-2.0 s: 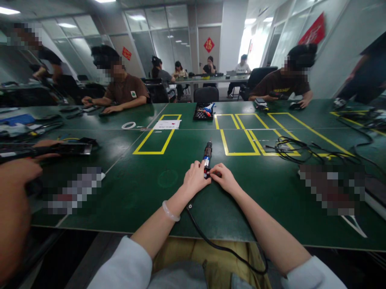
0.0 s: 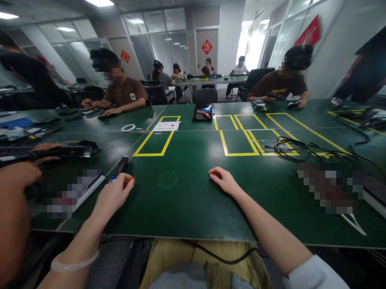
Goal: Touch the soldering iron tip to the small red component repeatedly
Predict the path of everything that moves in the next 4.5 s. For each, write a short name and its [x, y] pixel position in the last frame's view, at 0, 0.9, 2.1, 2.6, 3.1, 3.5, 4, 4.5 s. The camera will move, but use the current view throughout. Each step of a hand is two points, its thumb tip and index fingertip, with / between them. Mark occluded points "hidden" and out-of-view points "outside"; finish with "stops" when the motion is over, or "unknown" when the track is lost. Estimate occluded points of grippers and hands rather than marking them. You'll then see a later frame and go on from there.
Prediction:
black corded soldering iron with blue label: [118, 171] [118, 171] [118, 171] [111, 180] [142, 173] [194, 163] [210, 160] [207, 161]
small red component: [129, 179] [211, 173] [208, 175] [207, 177] [207, 177] [208, 176] [210, 174] [179, 181]
left hand: [135, 181]/[132, 182] [211, 171]/[210, 174] [143, 179]/[140, 172] [116, 198]/[108, 188] [150, 188]/[143, 180] [198, 181]/[193, 171] [211, 179]/[207, 168] [209, 176]/[202, 162]

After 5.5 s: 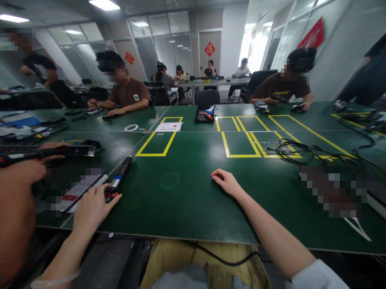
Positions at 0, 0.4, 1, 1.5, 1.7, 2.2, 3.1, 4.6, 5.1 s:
black corded soldering iron with blue label: [118, 177] [127, 175] [127, 175] [127, 175] [127, 175] [127, 175] hidden [211, 159] [212, 158]
small red component: [115, 194] [131, 181] [212, 170] [212, 173] [213, 173] [213, 173] [209, 177] [211, 174] [211, 172]
left hand: [118, 194]/[111, 186] [132, 182]/[130, 181] [215, 172]/[217, 165] [214, 174]/[212, 173] stops

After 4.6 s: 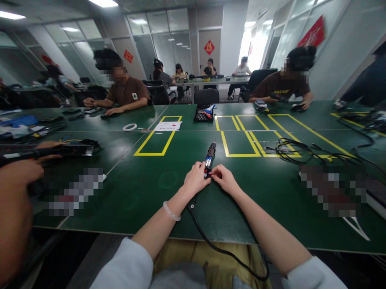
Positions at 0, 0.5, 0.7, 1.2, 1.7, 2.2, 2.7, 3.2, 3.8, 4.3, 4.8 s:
black corded soldering iron with blue label: [209, 159] [209, 159] [203, 161] [147, 171] [119, 176] [116, 179] stops
small red component: [210, 174] [210, 172] [200, 176] [145, 185] [117, 192] [143, 176] [210, 170] [208, 172] stops
left hand: [210, 179]/[207, 166] [211, 174]/[205, 161] [203, 177]/[198, 163] [149, 185]/[141, 175] [119, 192]/[113, 184] [143, 181]/[142, 179] [212, 171]/[214, 163] [208, 167]/[211, 167] [212, 176]/[211, 172] [212, 177]/[209, 172] [208, 172]/[209, 170]

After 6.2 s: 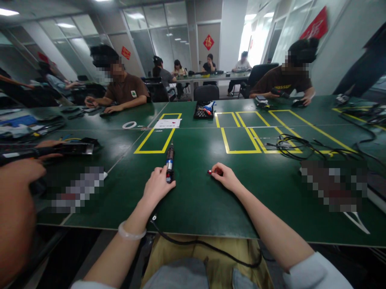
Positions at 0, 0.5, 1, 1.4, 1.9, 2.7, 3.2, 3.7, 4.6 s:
black corded soldering iron with blue label: [169, 164] [210, 157] [211, 157] [196, 160] [130, 170] [115, 174] stops
small red component: [210, 172] [213, 171] [213, 170] [194, 175] [128, 186] [137, 176] [211, 167] stops
left hand: [175, 181]/[169, 170] [213, 176]/[209, 162] [215, 171]/[208, 158] [197, 176]/[192, 162] [133, 184]/[125, 174] [137, 177]/[136, 177] [214, 166]/[216, 161] [211, 165]/[211, 167] [213, 172]/[212, 170]

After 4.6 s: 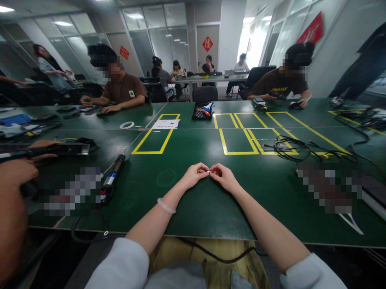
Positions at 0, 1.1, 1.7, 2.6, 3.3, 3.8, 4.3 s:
black corded soldering iron with blue label: [112, 177] [114, 175] [179, 163] [207, 158] [166, 165] [104, 177] [106, 176]
small red component: [209, 172] [208, 174] [208, 173] [209, 171] [164, 179] [102, 196] [103, 190]
left hand: [210, 174]/[209, 171] [117, 194]/[109, 186] [182, 180]/[176, 168] [212, 172]/[206, 161] [167, 179]/[162, 167] [105, 195]/[99, 187] [111, 190]/[105, 192]

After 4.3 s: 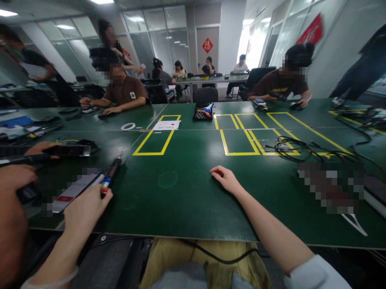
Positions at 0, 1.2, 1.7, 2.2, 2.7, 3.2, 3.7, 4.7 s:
black corded soldering iron with blue label: [109, 177] [109, 177] [109, 177] [109, 177] [109, 177] [109, 177] [123, 176] [211, 158]
small red component: [106, 191] [210, 171] stops
left hand: [114, 191]/[108, 193] [213, 172]/[210, 172] [214, 172]/[212, 172] [213, 176]/[211, 171] [206, 176]/[206, 174] [123, 188]/[114, 180] [136, 189]/[128, 186] [214, 177]/[209, 164]

